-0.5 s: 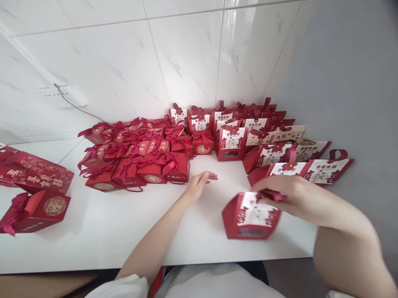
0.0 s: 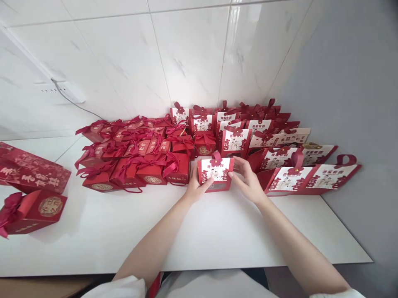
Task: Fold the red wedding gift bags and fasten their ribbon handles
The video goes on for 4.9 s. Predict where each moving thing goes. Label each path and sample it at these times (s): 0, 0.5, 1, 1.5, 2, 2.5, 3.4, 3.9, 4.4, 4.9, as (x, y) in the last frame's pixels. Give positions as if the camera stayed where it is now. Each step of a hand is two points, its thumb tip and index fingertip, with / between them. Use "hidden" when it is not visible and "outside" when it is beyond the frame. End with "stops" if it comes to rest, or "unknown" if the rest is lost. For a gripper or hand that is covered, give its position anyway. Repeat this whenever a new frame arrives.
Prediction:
red gift bag with white printed flap and window: (215, 174) (214, 161) (213, 163) (215, 165) (217, 165) (218, 165) (216, 164) (216, 165) (217, 166) (214, 162)
dark red ribbon handle: (217, 156) (213, 135) (212, 137) (214, 138) (216, 138) (217, 138) (216, 137) (215, 140) (217, 139) (210, 135)
left hand: (213, 178)/(202, 160) (200, 163)/(204, 156) (199, 165)/(197, 164) (204, 167)/(206, 162) (204, 167)/(210, 165) (205, 168)/(211, 165) (202, 165)/(208, 165) (202, 171)/(206, 163) (203, 168)/(209, 165) (202, 165)/(208, 165)
right hand: (230, 173)/(234, 158) (226, 167)/(226, 171) (226, 168)/(220, 166) (226, 171)/(220, 164) (228, 168)/(221, 165) (239, 165)/(235, 167) (228, 174)/(220, 169) (231, 175)/(234, 181) (231, 175)/(233, 181) (228, 171)/(228, 172)

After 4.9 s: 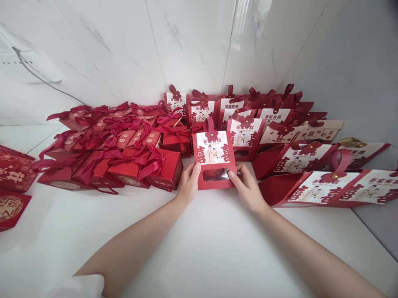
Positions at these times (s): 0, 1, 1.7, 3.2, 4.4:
red gift bag with white printed flap and window: (214, 160) (212, 163) (230, 171) (234, 229) (230, 214)
dark red ribbon handle: (210, 125) (212, 127) (260, 155) (254, 185) (244, 188)
left hand: (198, 163)/(206, 163) (196, 163)/(203, 160) (215, 187)/(211, 187) (249, 183)/(248, 189) outside
right hand: (231, 172)/(231, 174) (224, 181)/(218, 171) (253, 179)/(266, 155) (246, 192)/(242, 191) (249, 191)/(242, 193)

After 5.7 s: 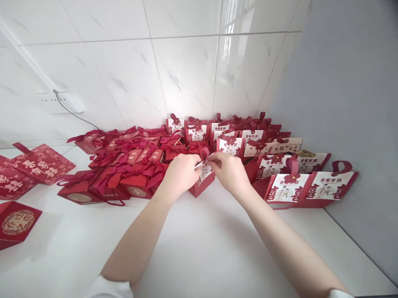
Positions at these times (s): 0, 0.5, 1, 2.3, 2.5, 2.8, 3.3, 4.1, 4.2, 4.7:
red gift bag with white printed flap and window: (202, 178) (203, 186) (204, 184) (206, 185) (207, 185) (207, 186) (207, 185) (210, 190) (211, 190) (211, 183)
dark red ribbon handle: (205, 153) (203, 157) (204, 157) (206, 159) (206, 159) (205, 158) (205, 159) (206, 158) (206, 157) (201, 163)
left hand: (201, 165)/(199, 173) (198, 169)/(196, 176) (199, 176)/(196, 180) (203, 180)/(200, 182) (204, 179)/(200, 182) (203, 178)/(201, 180) (200, 168)/(199, 178) (205, 171)/(205, 174) (208, 171)/(206, 174) (199, 167)/(198, 170)
right hand: (212, 163)/(207, 163) (207, 170)/(205, 169) (203, 173)/(205, 171) (214, 171)/(210, 174) (215, 173)/(211, 173) (213, 170)/(211, 172) (213, 167)/(210, 169) (210, 168)/(208, 171) (211, 168)/(208, 166) (220, 166)/(211, 165)

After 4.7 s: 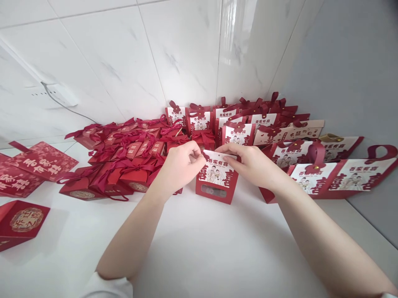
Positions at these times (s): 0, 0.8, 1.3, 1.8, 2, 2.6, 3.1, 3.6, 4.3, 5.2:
red gift bag with white printed flap and window: (217, 176) (219, 185) (222, 182) (227, 182) stops
dark red ribbon handle: (204, 155) (204, 204) (204, 204) (204, 204) (204, 204) (244, 204) (244, 151) (242, 154) (240, 157) (245, 153)
left hand: (202, 159)/(201, 162) (210, 163)/(209, 169) (209, 164)/(205, 170) (211, 181)/(212, 183) (211, 181)/(214, 184) (213, 180)/(221, 177) (213, 180)/(214, 184) (213, 179)/(213, 183) (218, 169)/(216, 176) (217, 164)/(220, 168)
right hand: (226, 157)/(216, 156) (217, 171)/(212, 163) (222, 169)/(223, 173) (239, 172)/(235, 171) (218, 222)/(213, 223) (263, 206)/(262, 198) (239, 152)/(234, 153) (234, 157)/(229, 165) (231, 159)/(223, 160) (233, 155)/(227, 153)

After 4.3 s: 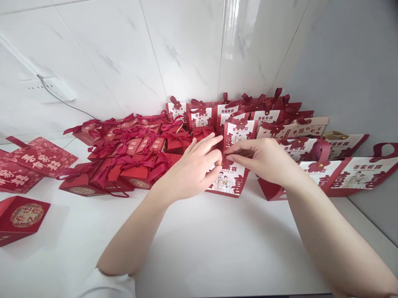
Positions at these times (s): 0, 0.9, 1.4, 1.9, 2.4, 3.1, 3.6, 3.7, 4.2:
left hand: (220, 165)/(218, 173) (220, 160)/(222, 165) (223, 163)/(225, 165) (227, 162)/(223, 164) (226, 169)/(222, 166) (218, 153)/(224, 155) (223, 161)/(231, 167) stops
right hand: (233, 156)/(225, 157) (236, 152)/(230, 150) (237, 159)/(231, 152) (236, 162)/(228, 156) (230, 170)/(230, 169) (234, 162)/(230, 166) stops

